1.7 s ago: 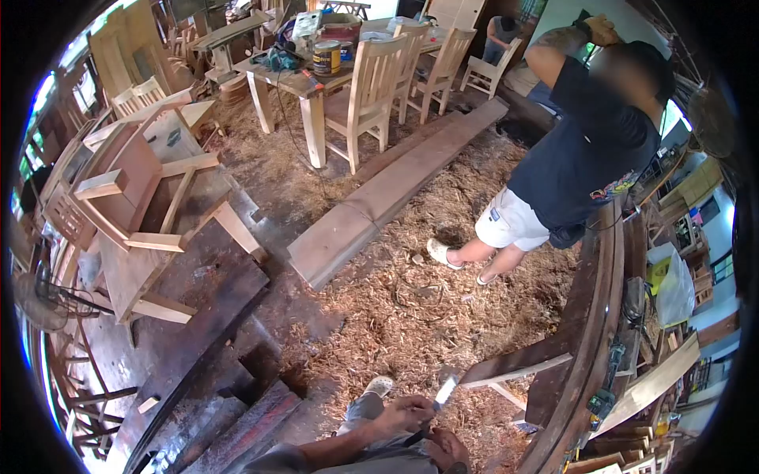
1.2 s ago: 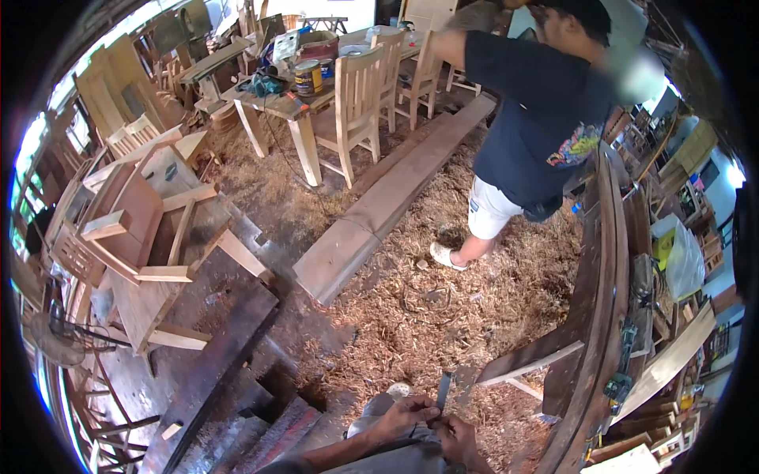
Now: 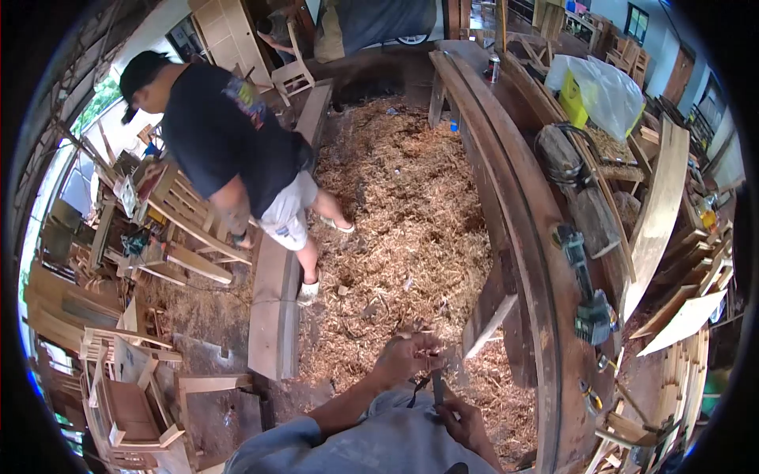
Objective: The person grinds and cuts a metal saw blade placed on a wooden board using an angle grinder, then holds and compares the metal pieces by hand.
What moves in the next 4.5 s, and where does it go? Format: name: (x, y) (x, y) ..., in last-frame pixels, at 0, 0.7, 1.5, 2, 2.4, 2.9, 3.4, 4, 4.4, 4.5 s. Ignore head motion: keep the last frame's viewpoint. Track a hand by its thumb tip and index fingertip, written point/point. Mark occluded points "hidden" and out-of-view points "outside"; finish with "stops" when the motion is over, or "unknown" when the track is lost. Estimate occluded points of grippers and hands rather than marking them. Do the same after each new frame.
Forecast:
flat metal saw blade: (438, 389) (369, 178) (338, 103) (345, 117) (369, 140) (441, 247) (514, 345) (566, 402) (571, 447) (572, 450)
left hand: (439, 359)/(439, 340) (339, 155)/(343, 159) (326, 96)/(326, 100) (339, 97)/(343, 101) (364, 116)/(371, 115) (453, 220)/(465, 210) (539, 328)/(543, 326) (583, 407)/(583, 403) (596, 447)/(583, 450) (591, 454)/(576, 460)
right hand: (440, 409)/(443, 404) (376, 185)/(379, 186) (347, 106)/(351, 110) (350, 130)/(356, 137) (371, 160)/(373, 165) (424, 270)/(430, 267) (481, 350)/(479, 349) (542, 410)/(536, 403) (553, 459)/(549, 451) (553, 461)/(550, 455)

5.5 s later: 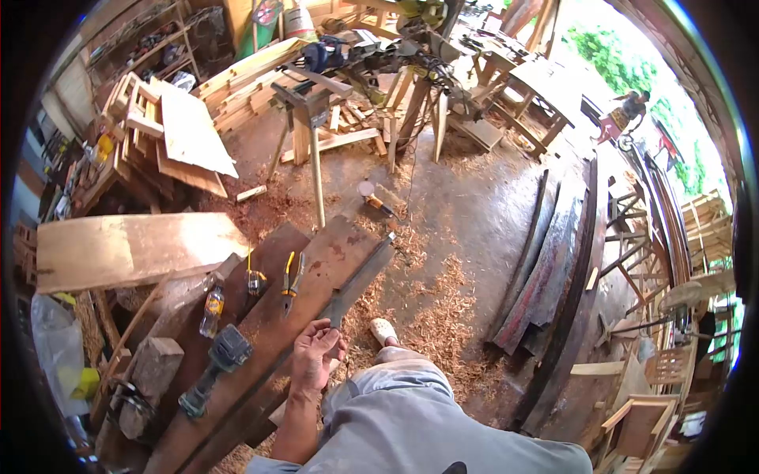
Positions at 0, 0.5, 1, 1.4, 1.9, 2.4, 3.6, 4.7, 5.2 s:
flat metal saw blade: (334, 313) (347, 363) (354, 386) (347, 416) hidden hidden hidden (349, 339) (431, 289)
left hand: (333, 332)/(331, 322) (367, 384)/(355, 374) (374, 402)/(356, 375) (362, 427)/(350, 414) (355, 444)/(345, 432) (363, 380)/(354, 359) (375, 375)/(367, 344) (369, 348)/(346, 319) (412, 300)/(403, 266)
right hand: (457, 400)/(452, 410) (456, 367)/(452, 380) (460, 358)/(459, 371) (456, 341)/(459, 356) (448, 317)/(452, 334) (469, 372)/(460, 385) (536, 323)/(553, 309) (413, 343)/(407, 324) (455, 264)/(451, 268)

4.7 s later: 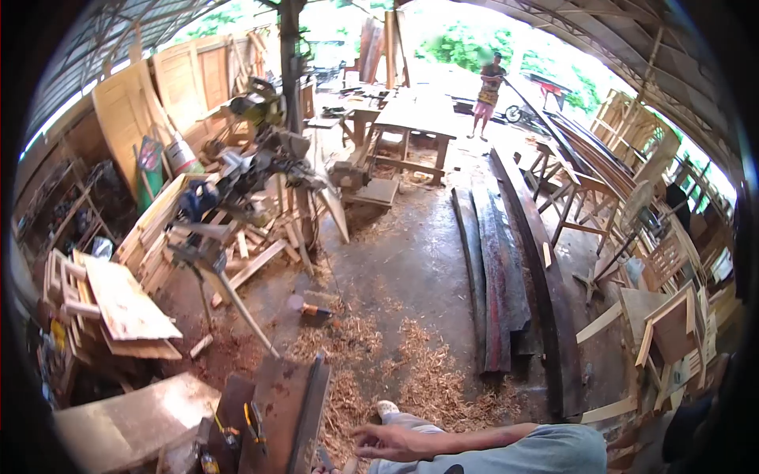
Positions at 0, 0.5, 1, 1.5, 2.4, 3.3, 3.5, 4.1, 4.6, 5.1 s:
flat metal saw blade: (325, 459) (366, 396) (319, 416) (288, 388) (290, 385) (281, 383) stops
left hand: (344, 460)/(312, 445) (356, 408)/(334, 383) (307, 422)/(286, 397) (275, 393)/(259, 384) (281, 387)/(278, 389) (267, 438)/(257, 432) (293, 447)/(287, 442) outside outside (274, 376)/(258, 371)
right hand: (361, 455)/(351, 439) (369, 368)/(371, 370) (319, 397)/(328, 393) (278, 363)/(279, 367) (364, 333)/(360, 336) (344, 378)/(348, 391) (329, 402)/(339, 409) (318, 430)/(326, 428) (320, 418)/(331, 418) (325, 334)/(331, 336)

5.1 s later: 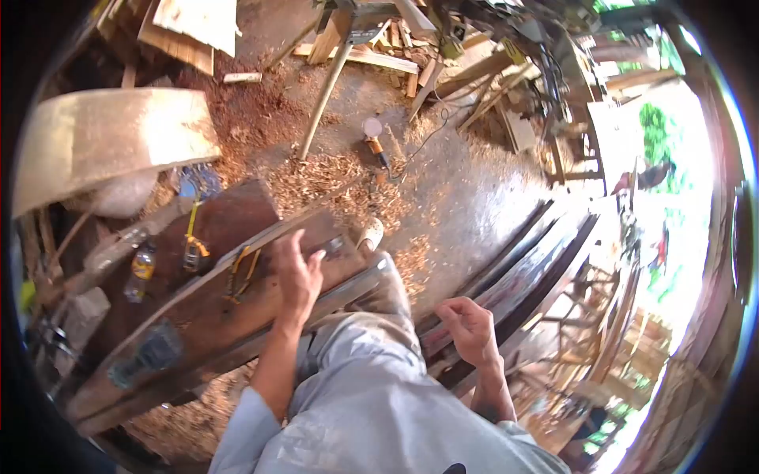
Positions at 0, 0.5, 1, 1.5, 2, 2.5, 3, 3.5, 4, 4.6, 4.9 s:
orange angle grinder: (376, 145) (376, 145) (373, 142) (386, 167) (469, 190) (556, 269) (577, 285) (562, 281) (525, 269) (412, 254) (404, 252)
left hand: (319, 254)/(306, 234) (279, 274)/(267, 275) (283, 254)/(276, 262) (278, 267)/(275, 274) (287, 233)/(277, 232) (489, 313)/(484, 288) (520, 306)/(517, 294) (457, 303)/(459, 285) (417, 320)/(428, 307) (310, 262)/(303, 248) (310, 259)/(303, 254)
right hand: (443, 311)/(440, 311) (399, 184)/(402, 175) (370, 154)/(376, 150) (393, 182)/(394, 183) (451, 214)/(463, 201) (548, 294)/(547, 270) (589, 297)/(586, 265) (570, 303)/(568, 267) (491, 284)/(504, 266) (403, 281)/(412, 270) (398, 282)/(407, 272)

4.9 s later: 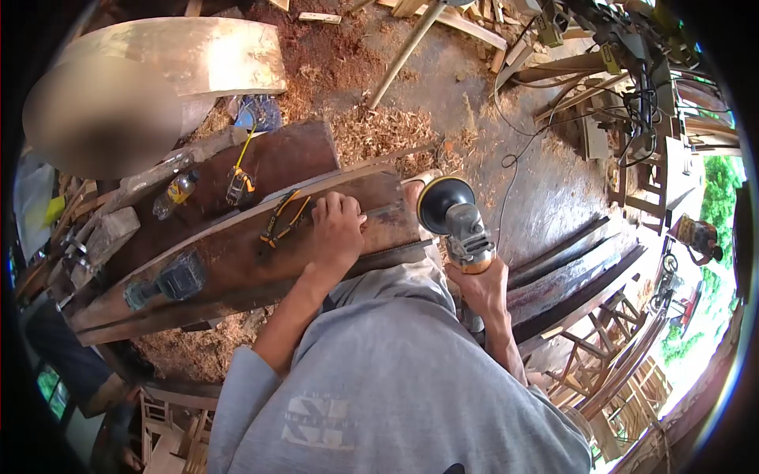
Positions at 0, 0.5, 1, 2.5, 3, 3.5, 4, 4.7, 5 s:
flat metal saw blade: (375, 212) (376, 200) (377, 197) (376, 196) (372, 194) (369, 193) (367, 194) (375, 196) (397, 205)
orange angle grinder: (467, 241) (450, 225) (445, 217) (473, 212) (446, 216) (441, 215) (439, 216) (514, 216) (505, 237)
left hand: (363, 219)/(357, 212) (362, 205)/(348, 196) (362, 204)/(347, 190) (361, 204)/(345, 190) (357, 200)/(340, 185) (356, 199)/(338, 180) (357, 200)/(337, 181) (358, 204)/(349, 197) (371, 211)/(362, 206)
right hand: (450, 268)/(461, 259) (437, 249)/(450, 246) (434, 241)/(450, 233) (457, 235)/(469, 232) (438, 243)/(454, 228) (437, 242)/(455, 221) (435, 241)/(452, 221) (497, 239)/(512, 235) (488, 259)/(500, 253)

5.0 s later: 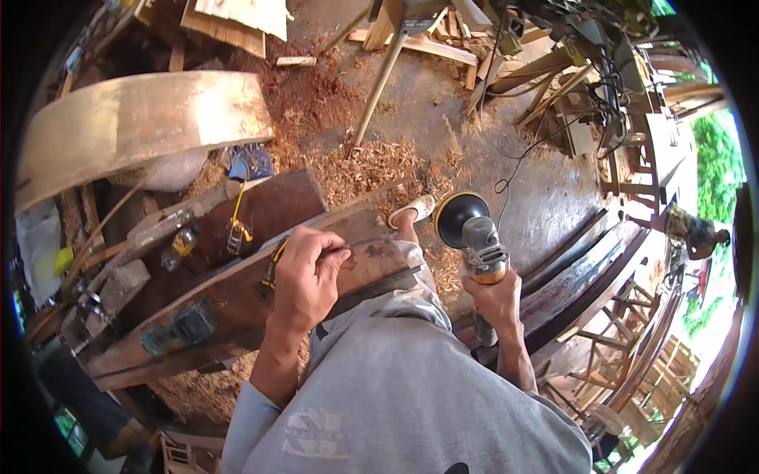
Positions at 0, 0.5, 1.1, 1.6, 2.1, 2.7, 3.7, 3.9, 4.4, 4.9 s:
flat metal saw blade: (359, 244) (396, 306) (428, 309) hidden hidden (426, 264) (358, 264) (333, 264) (339, 275) (343, 287)
orange angle grinder: (483, 254) (503, 273) (505, 275) (515, 281) (506, 280) (553, 270) (552, 288) (539, 293) stops
left hand: (345, 250)/(336, 247) (358, 300)/(377, 314) (380, 310)/(401, 318) (387, 287)/(372, 269) (373, 289)/(362, 272) (439, 291)/(431, 267) (352, 275)/(374, 258) (317, 296)/(326, 263) (324, 311)/(332, 280) (338, 309)/(350, 273)
right hand: (469, 277)/(481, 269) (485, 297)/(496, 288) (488, 298)/(494, 291) (499, 309)/(510, 288) (488, 310)/(501, 290) (539, 282)/(539, 265) (536, 297)/(541, 281) (529, 299)/(531, 282) stops

